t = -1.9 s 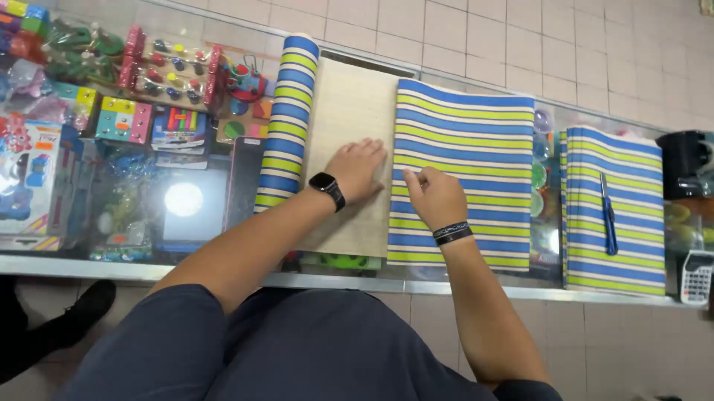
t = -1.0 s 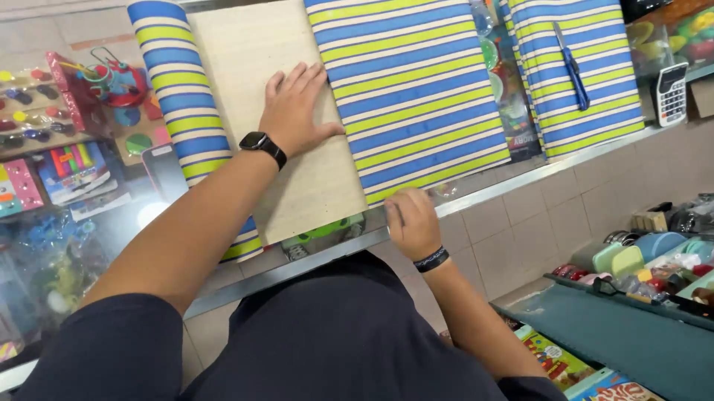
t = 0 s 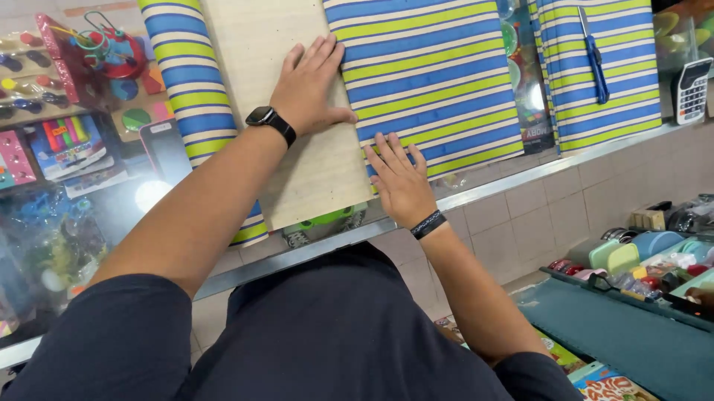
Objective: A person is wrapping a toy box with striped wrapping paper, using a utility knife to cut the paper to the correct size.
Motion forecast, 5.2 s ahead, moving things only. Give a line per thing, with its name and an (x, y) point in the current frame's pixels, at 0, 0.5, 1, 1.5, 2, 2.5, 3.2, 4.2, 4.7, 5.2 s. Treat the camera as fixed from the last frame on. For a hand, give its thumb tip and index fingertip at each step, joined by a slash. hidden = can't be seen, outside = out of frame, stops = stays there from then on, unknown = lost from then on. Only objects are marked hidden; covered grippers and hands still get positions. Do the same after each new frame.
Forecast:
blue and green striped wrapping paper with roll: (390, 84) (395, 83) (401, 77) (406, 81) (407, 79) (402, 80) (417, 67) (412, 65) (427, 65) (451, 64)
left hand: (359, 119)/(344, 44) (361, 125)/(352, 50) (373, 120)/(378, 84) (379, 56)/(355, 10) (428, 109)/(428, 59) (453, 102)/(434, 72) (486, 92)/(514, 75) (509, 31)/outside outside unknown
right hand: (374, 176)/(366, 148) (374, 175)/(365, 149) (367, 169)/(363, 150) (364, 188)/(366, 150) (378, 173)/(387, 134) (459, 118)/(497, 93) (452, 133)/(505, 84) (481, 140)/(522, 100) (493, 164)/(525, 122) (503, 179)/(528, 135)

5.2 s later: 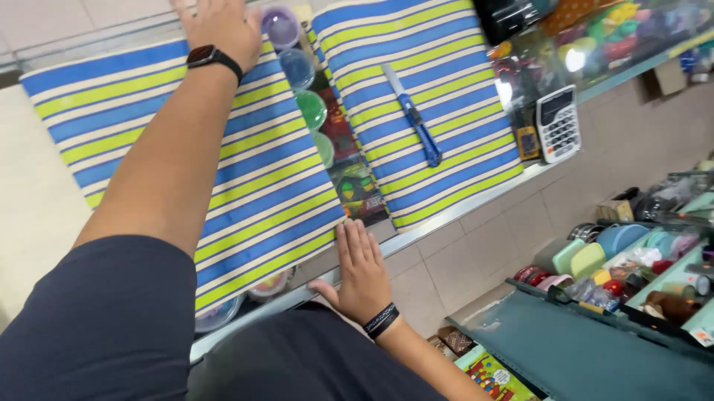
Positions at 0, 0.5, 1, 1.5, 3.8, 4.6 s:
blue and green striped wrapping paper with roll: (212, 167) (205, 170) (190, 195) (197, 177) (215, 186) (50, 250)
right hand: (308, 285)/(339, 225) (327, 291)/(346, 239) (335, 203)/(343, 179) (302, 122)/(316, 122) outside/(397, 14) (27, 270)/(81, 253)

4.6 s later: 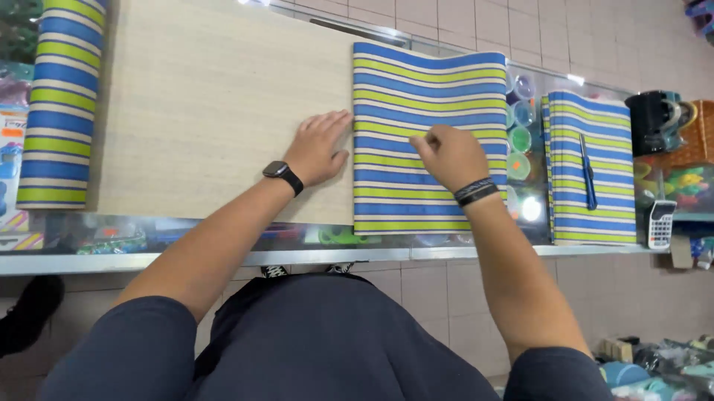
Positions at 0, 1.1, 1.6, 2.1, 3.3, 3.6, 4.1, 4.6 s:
blue and green striped wrapping paper with roll: (396, 139) (448, 146) (446, 142) (448, 143) (454, 146) stops
left hand: (348, 154)/(354, 118) (405, 171)/(409, 126) (408, 170)/(410, 125) (410, 169)/(411, 125) (412, 173)/(411, 126) (414, 175)/(411, 126) (414, 174)/(412, 125) (410, 175)/(414, 137)
right hand: (414, 140)/(427, 148) (434, 206)/(435, 189) (405, 204)/(401, 181) (405, 204)/(401, 181) (407, 193)/(408, 165) (404, 203)/(411, 167) (405, 203)/(413, 166) (425, 178)/(446, 145)

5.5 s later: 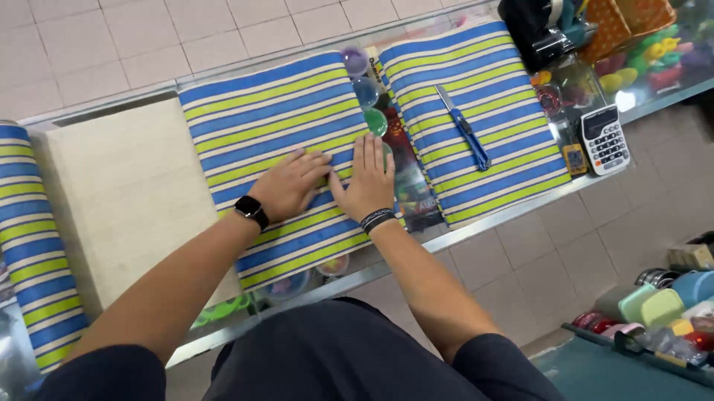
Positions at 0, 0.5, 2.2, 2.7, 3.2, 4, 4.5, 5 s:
blue and green striped wrapping paper with roll: (268, 167) (275, 165) (297, 165) (283, 167) (291, 168) (348, 153) (336, 165) (323, 148)
left hand: (312, 182)/(328, 166) (368, 154)/(373, 127) unknown
right hand: (329, 175)/(359, 138) (341, 191)/(370, 152) (407, 272)/(411, 238) (400, 171)/(403, 160) (383, 134)/(389, 142) (448, 107)/(455, 116) (454, 102)/(466, 108) (479, 26)/(507, 19)

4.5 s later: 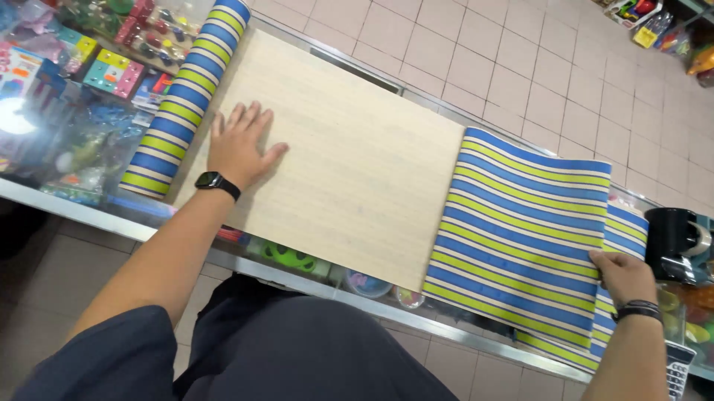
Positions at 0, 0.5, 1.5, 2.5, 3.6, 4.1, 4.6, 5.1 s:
blue and green striped wrapping paper with roll: (485, 228) (494, 212) (342, 153) (370, 163) (374, 169) stops
left hand: (287, 145)/(270, 110) (309, 149)/(301, 118) (306, 163)/(317, 138) (319, 148)/(333, 127) (312, 160)/(336, 124) (366, 100)/(369, 69) (376, 77)/(376, 64) (377, 84)/(373, 68)
right hand: (593, 252)/(594, 261) (670, 221)/(687, 231) (369, 171)/(387, 184) (405, 293)/(418, 287) (402, 289)/(410, 288) (422, 291)/(447, 292) (327, 255)/(339, 272) (330, 255)/(343, 264)

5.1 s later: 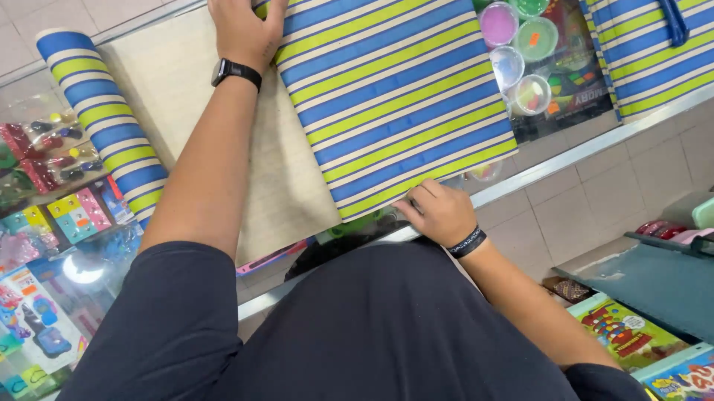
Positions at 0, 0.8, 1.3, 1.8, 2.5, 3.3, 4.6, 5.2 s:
blue and green striped wrapping paper with roll: (363, 95) (371, 93) (368, 94) (365, 90) (352, 98) (354, 96) (357, 78) (361, 70)
left hand: outside outside outside (310, 53)/(284, 13) (345, 98)/(301, 40) (337, 92)/(304, 37) (470, 69)/(488, 39) (490, 34)/outside
right hand: (395, 203)/(412, 200) (399, 201)/(422, 195) (516, 151)/(529, 144) (479, 153)/(487, 134) (337, 203)/(319, 189) (334, 187)/(332, 147) (452, 87)/(480, 39) (472, 100)/(492, 52)

